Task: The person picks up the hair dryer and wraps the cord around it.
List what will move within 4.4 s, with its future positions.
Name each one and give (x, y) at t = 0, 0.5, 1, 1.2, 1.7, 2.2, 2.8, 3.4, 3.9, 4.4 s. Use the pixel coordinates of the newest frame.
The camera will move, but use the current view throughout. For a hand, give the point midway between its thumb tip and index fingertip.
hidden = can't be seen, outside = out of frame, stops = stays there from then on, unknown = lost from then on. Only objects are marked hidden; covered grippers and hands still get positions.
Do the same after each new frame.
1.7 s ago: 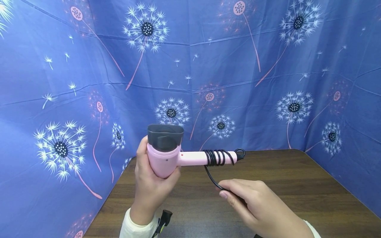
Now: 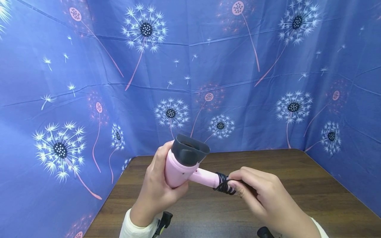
pink hair dryer with black cord: (196, 175) (198, 181) (198, 185) (198, 187) (197, 188) (198, 189) (194, 191) (192, 191) (189, 189) (185, 179)
left hand: (183, 163) (185, 168) (186, 171) (184, 171) (184, 173) (183, 174) (180, 174) (178, 174) (174, 172) (171, 167)
right hand: (233, 186) (233, 186) (232, 188) (232, 188) (232, 187) (232, 189) (229, 193) (226, 193) (226, 191) (226, 189)

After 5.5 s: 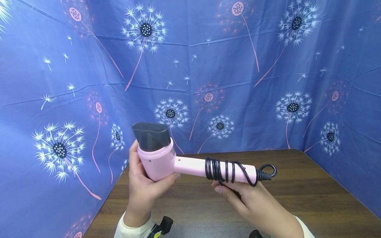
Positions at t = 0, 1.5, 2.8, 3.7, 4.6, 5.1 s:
pink hair dryer with black cord: (181, 165) (189, 165) (197, 185) (227, 170) (268, 165) (277, 169)
left hand: (166, 156) (174, 157) (186, 172) (195, 172) (189, 182) (186, 184)
right hand: (219, 192) (228, 187) (223, 199) (246, 188) (281, 180) (291, 184)

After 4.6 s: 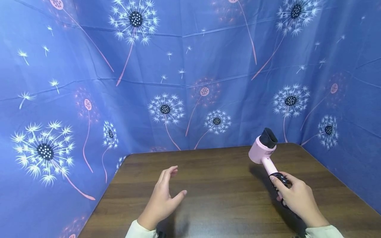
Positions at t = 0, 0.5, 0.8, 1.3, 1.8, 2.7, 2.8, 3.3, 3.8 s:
pink hair dryer with black cord: (266, 161) (274, 164) stops
left hand: (185, 181) (182, 182) (178, 182) (178, 183) (178, 184) (180, 186) stops
right hand: (279, 176) (288, 180) (291, 181) (295, 181) (296, 181) (299, 177) (299, 177) (301, 177) (292, 178)

